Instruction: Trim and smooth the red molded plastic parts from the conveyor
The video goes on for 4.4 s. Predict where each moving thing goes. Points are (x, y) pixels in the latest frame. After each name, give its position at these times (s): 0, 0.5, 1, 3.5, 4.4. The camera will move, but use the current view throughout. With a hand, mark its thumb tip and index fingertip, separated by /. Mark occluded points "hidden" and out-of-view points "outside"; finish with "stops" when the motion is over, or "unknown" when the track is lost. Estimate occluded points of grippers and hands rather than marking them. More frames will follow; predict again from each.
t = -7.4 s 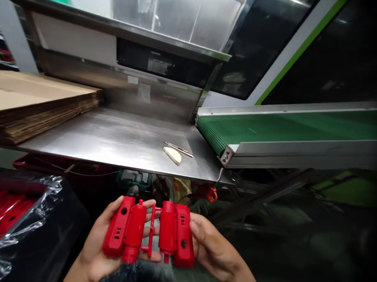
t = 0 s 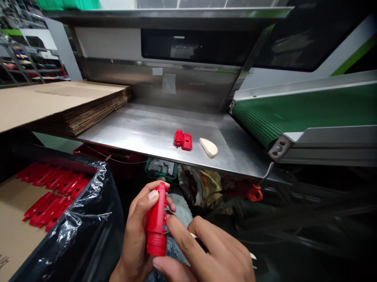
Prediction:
red molded plastic part: (157, 219) (156, 220) (159, 221) (153, 135) (153, 135)
red molded plastic part: (183, 140) (183, 140) (183, 140) (205, 180) (175, 217)
slim metal utility knife: (203, 240) (195, 242) (195, 243) (313, 229) hidden
left hand: (155, 188)/(167, 186) (157, 190)/(166, 187) (160, 192)/(169, 189) (213, 169)/(220, 162) (192, 194)/(189, 181)
right hand: (156, 262)/(167, 215) (156, 263)/(166, 220) (158, 260)/(167, 222) (262, 229)/(243, 189) outside/(191, 222)

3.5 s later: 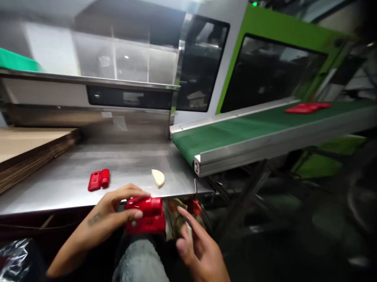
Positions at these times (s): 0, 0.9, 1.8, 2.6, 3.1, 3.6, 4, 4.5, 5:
red molded plastic part: (145, 215) (111, 277) outside outside (113, 279) (109, 264) (99, 262) (88, 244) (95, 251)
slim metal utility knife: (189, 233) hidden (121, 277) (121, 280) (121, 272) (120, 266) (133, 179) (125, 174) (125, 174)
left hand: (142, 205)/(149, 195) (122, 239)/(124, 225) (118, 241)/(122, 234) (122, 241)/(125, 238) (127, 242)/(130, 239) (124, 236)/(129, 220) (106, 232)/(110, 221) (92, 239)/(81, 218) (79, 226)/(107, 214)
right hand: (173, 248)/(170, 213) outside/(122, 274) outside/(117, 265) outside/(120, 275) unknown

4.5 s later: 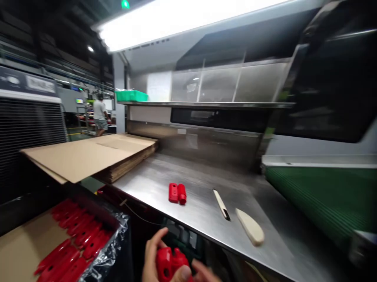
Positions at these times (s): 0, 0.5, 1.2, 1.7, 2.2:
red molded plastic part: (172, 266) outside (178, 277) outside outside
cream half-round polishing pad: (250, 226) (250, 226) (240, 219) outside outside
left hand: (180, 266)/(164, 229) (167, 240)/(190, 243) (165, 238)/(182, 239) (178, 247)/(204, 255) (194, 270)/outside

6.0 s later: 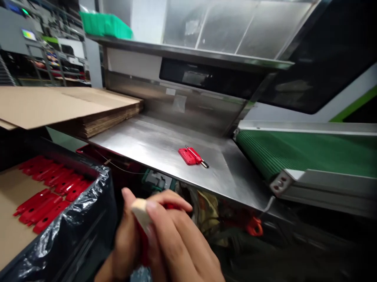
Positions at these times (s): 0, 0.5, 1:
red molded plastic part: (145, 243) (157, 233) (144, 208)
cream half-round polishing pad: hidden (163, 231) (181, 195)
left hand: (131, 187)/(184, 206) (131, 189)/(167, 176) (127, 171)/(156, 165)

